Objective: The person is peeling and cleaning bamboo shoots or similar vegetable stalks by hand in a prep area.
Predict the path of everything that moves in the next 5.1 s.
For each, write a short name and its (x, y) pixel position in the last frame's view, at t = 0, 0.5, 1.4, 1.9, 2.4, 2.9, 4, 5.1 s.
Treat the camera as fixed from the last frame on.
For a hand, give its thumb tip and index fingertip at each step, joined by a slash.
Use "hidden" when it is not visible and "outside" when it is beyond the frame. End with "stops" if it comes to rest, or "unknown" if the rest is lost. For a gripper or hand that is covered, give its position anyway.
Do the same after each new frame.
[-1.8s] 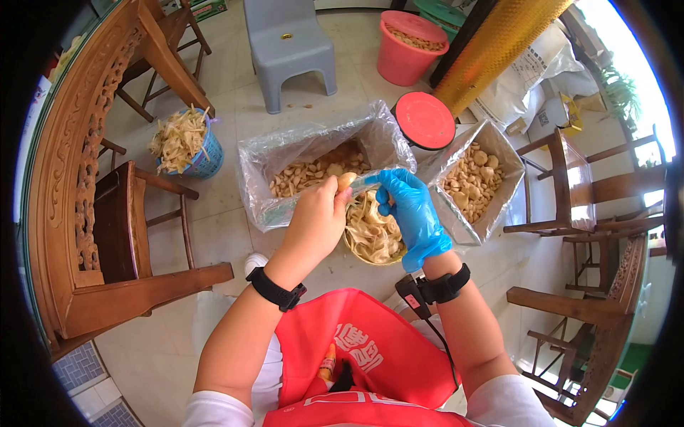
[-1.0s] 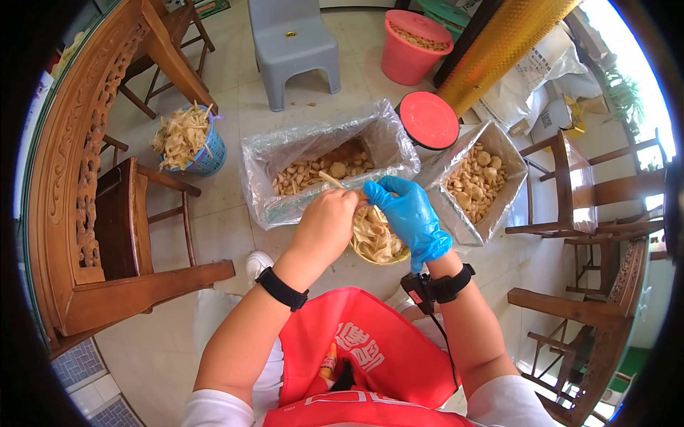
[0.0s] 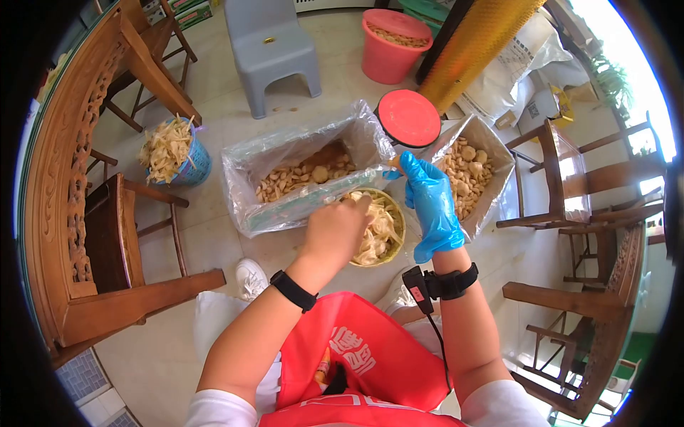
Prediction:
small pickled garlic piece: (397, 162) (382, 172) (352, 192) (343, 180) (339, 185) (347, 191) (317, 187) (300, 171)
left hand: (366, 220)/(364, 204) (365, 188)/(358, 190) (353, 202)/(365, 173) (346, 186)/(343, 177) (347, 189)/(343, 179) (354, 200)/(350, 183) (318, 193)/(315, 182) (312, 203)/(306, 182)
right hand: (405, 154)/(394, 170) (370, 180)/(370, 186) (364, 176)/(355, 202) (385, 163)/(371, 183) (395, 152)/(359, 180) (356, 184)/(360, 187) (409, 168)/(402, 179) (364, 170)/(362, 169)

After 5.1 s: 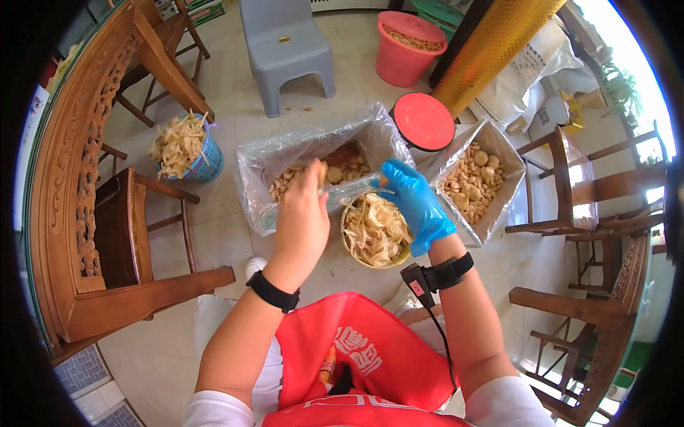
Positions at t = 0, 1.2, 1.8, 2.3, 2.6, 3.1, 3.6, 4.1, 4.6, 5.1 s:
whole pickled garlic bulb with stem: (335, 175) hidden hidden hidden hidden hidden hidden (325, 138) (323, 146) (321, 153)
left hand: (333, 204)/(327, 183) (221, 161)/(211, 155) (238, 138)/(229, 135) (249, 132)/(240, 130) (249, 130)/(240, 128) (252, 130)/(244, 127) (255, 139)/(245, 135) (231, 167)/(221, 159) (211, 189)/(203, 180) (196, 192)/(189, 185)
right hand: (385, 173)/(381, 171) (320, 171)/(329, 166) (324, 176)/(332, 170) (315, 177)/(324, 170) (314, 177)/(322, 171) (315, 180)/(322, 174) (322, 181)/(329, 176) (327, 139)/(325, 143) (331, 145)/(333, 151) (326, 156)/(327, 156)

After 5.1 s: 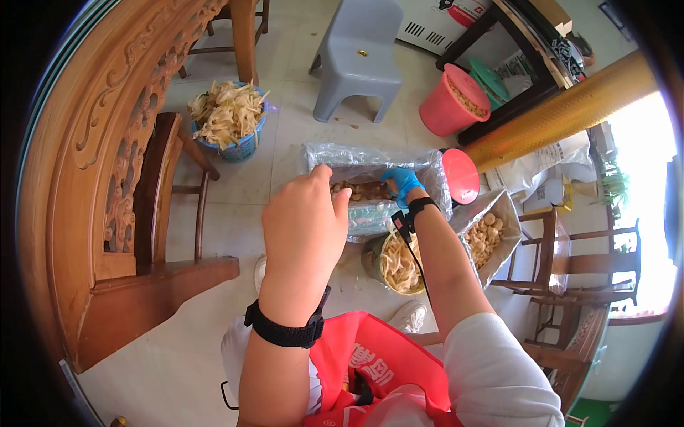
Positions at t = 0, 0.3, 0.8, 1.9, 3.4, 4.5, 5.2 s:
whole pickled garlic bulb with stem: (396, 184) (392, 186) (391, 183) (388, 192) (469, 257) (474, 225) (462, 250)
left hand: (341, 193)/(325, 180) (346, 192)/(328, 179) (355, 186)/(338, 174) (352, 183)/(335, 172) (472, 260)/(470, 233) (460, 212)/(457, 206) (475, 233)/(469, 230)
right hand: (383, 183)/(382, 182) (388, 170)/(385, 176) (392, 165)/(384, 168) (383, 170)/(381, 176) (480, 240)/(476, 239) (512, 230)/(501, 227) (460, 249)/(468, 242)

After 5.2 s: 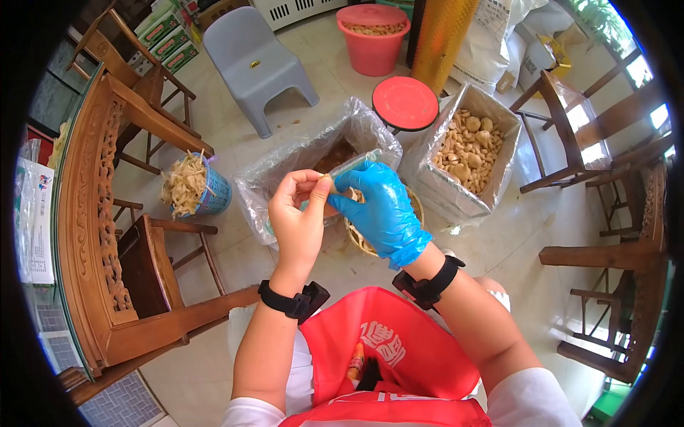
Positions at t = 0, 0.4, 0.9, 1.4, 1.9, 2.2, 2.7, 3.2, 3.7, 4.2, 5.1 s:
whole pickled garlic bulb with stem: (332, 203) (338, 204) (340, 204) (337, 202) (342, 201) (349, 196) (353, 193) (348, 203) (368, 192) (347, 184) (311, 171)
left hand: (326, 178)/(323, 177) (337, 187)/(337, 180) (342, 190)/(338, 186) (334, 185)/(331, 182) (343, 189)/(340, 184) (345, 184)/(342, 179) (347, 182)/(339, 177) (336, 175)/(336, 164) (345, 175)/(346, 156) (332, 183)/(329, 170) (276, 166)/(279, 162)
right hand: (336, 201)/(343, 187) (341, 194)/(346, 183) (351, 189)/(355, 179) (345, 189)/(346, 179) (350, 183)/(354, 175) (359, 175)/(362, 174) (355, 172)/(362, 169) (346, 187)/(345, 174) (365, 170)/(365, 166) (356, 173)/(351, 161) (383, 150)/(379, 151)

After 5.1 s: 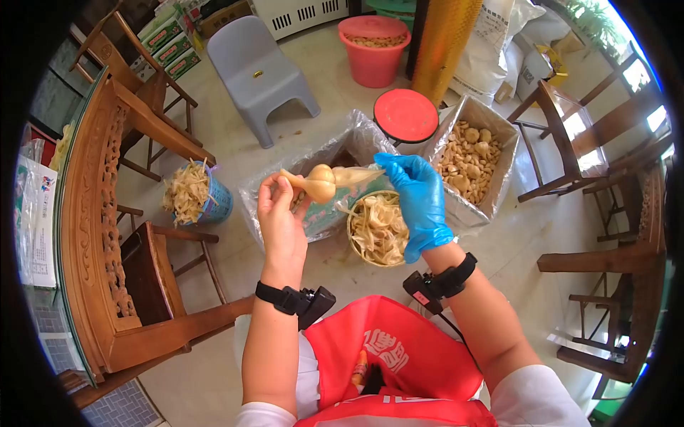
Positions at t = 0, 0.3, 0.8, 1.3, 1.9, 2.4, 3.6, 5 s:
whole pickled garlic bulb with stem: (320, 184) (339, 187) (346, 192) hidden hidden hidden (327, 229) (343, 196)
left hand: (285, 178)/(288, 174) (311, 180)/(310, 176) (326, 186)/(324, 184) (336, 184)/(343, 195) (351, 189)/(343, 210) (359, 191)/(353, 210) (294, 171)/(318, 185) (349, 205)/(340, 180)
right hand: (389, 164)/(385, 165) (370, 177)/(374, 152) (348, 198)/(349, 160) (361, 181)/(355, 146) (326, 223)/(340, 159) (333, 199)/(355, 147) (351, 178)/(346, 162) (350, 193)/(361, 187)

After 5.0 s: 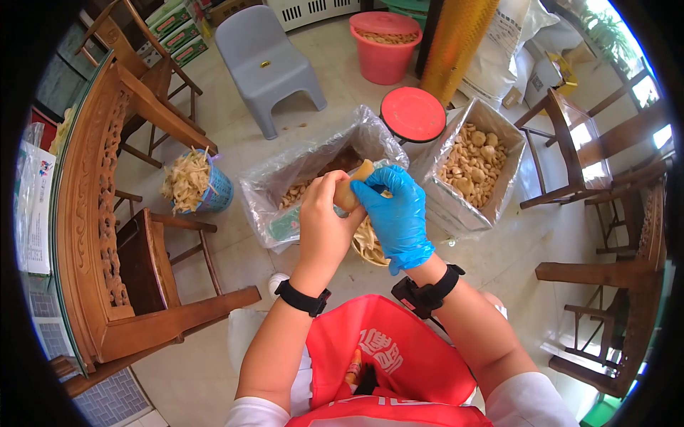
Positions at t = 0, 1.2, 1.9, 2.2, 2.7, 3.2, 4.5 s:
whole pickled garlic bulb with stem: (347, 193) (348, 194) (345, 196) (346, 205) (345, 205) (338, 207) (358, 193)
left hand: (353, 202)/(345, 177) (368, 203)/(352, 177) (359, 207)/(349, 188) (357, 209)/(343, 181) (346, 210)/(336, 191) (349, 213)/(333, 184) (371, 199)/(360, 172)
right hand: (355, 190)/(366, 185) (370, 180)/(377, 179) (357, 197)/(358, 189) (348, 194)/(357, 187) (351, 218)/(351, 206) (347, 233)/(351, 222) (388, 164)/(390, 151)

